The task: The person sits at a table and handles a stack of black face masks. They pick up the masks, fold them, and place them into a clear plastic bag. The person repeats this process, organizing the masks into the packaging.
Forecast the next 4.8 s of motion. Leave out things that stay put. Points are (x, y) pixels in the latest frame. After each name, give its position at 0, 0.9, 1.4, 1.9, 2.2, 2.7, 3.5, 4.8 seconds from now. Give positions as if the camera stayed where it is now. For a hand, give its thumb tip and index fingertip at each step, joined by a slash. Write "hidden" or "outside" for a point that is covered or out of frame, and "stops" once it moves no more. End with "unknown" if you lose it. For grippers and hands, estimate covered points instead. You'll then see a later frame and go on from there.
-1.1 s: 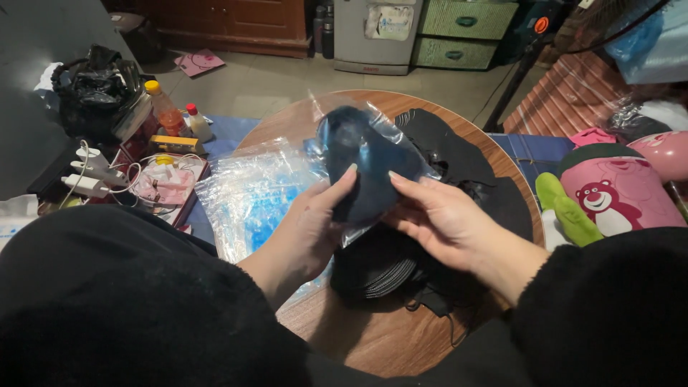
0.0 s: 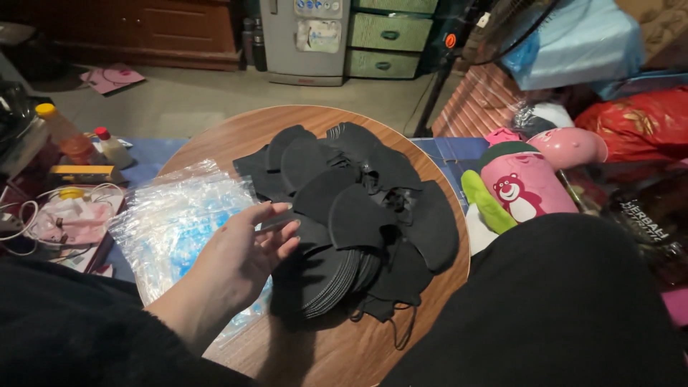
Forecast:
black face mask: (359, 218) (359, 218) (359, 218) (359, 218) (359, 218) (353, 217) (349, 218) (306, 226)
left hand: (269, 203)/(286, 210) (269, 206)/(289, 214) (276, 211)/(292, 220) (278, 212)/(293, 221) (274, 217)/(284, 220) (283, 215)/(296, 225) (297, 213)/(304, 223) (301, 197)/(315, 223)
right hand: (627, 187)/(611, 189) (626, 225)/(619, 231) (584, 223)/(586, 231) unknown

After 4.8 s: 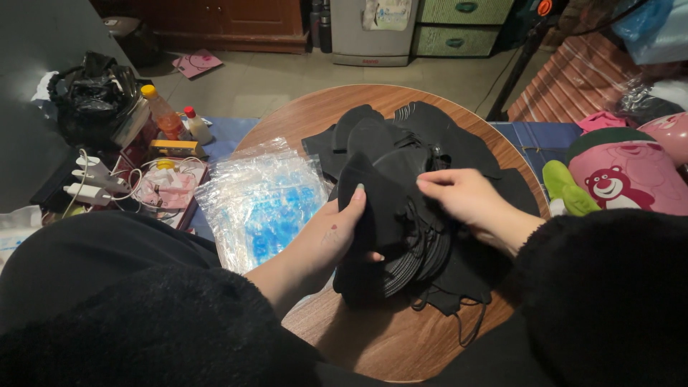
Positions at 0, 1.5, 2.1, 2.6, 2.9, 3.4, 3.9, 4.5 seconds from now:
black face mask: (374, 206) (382, 205) (382, 205) (353, 184) (332, 181) stops
small stack of black face masks: (428, 215) (428, 215) (428, 215) (428, 215) (412, 199) (407, 195) (420, 169) (436, 181)
left hand: (373, 176)/(381, 205) (393, 179)/(398, 202) (391, 188)/(396, 212) (353, 169)/(364, 198) (320, 167)/(334, 186) stops
right hand: (417, 186)/(420, 179) (393, 176)/(391, 153) (393, 179)/(390, 157) (406, 199)/(407, 169) (420, 202)/(432, 180) (421, 217)/(417, 186) (448, 159)/(444, 139) (426, 183)/(432, 171)

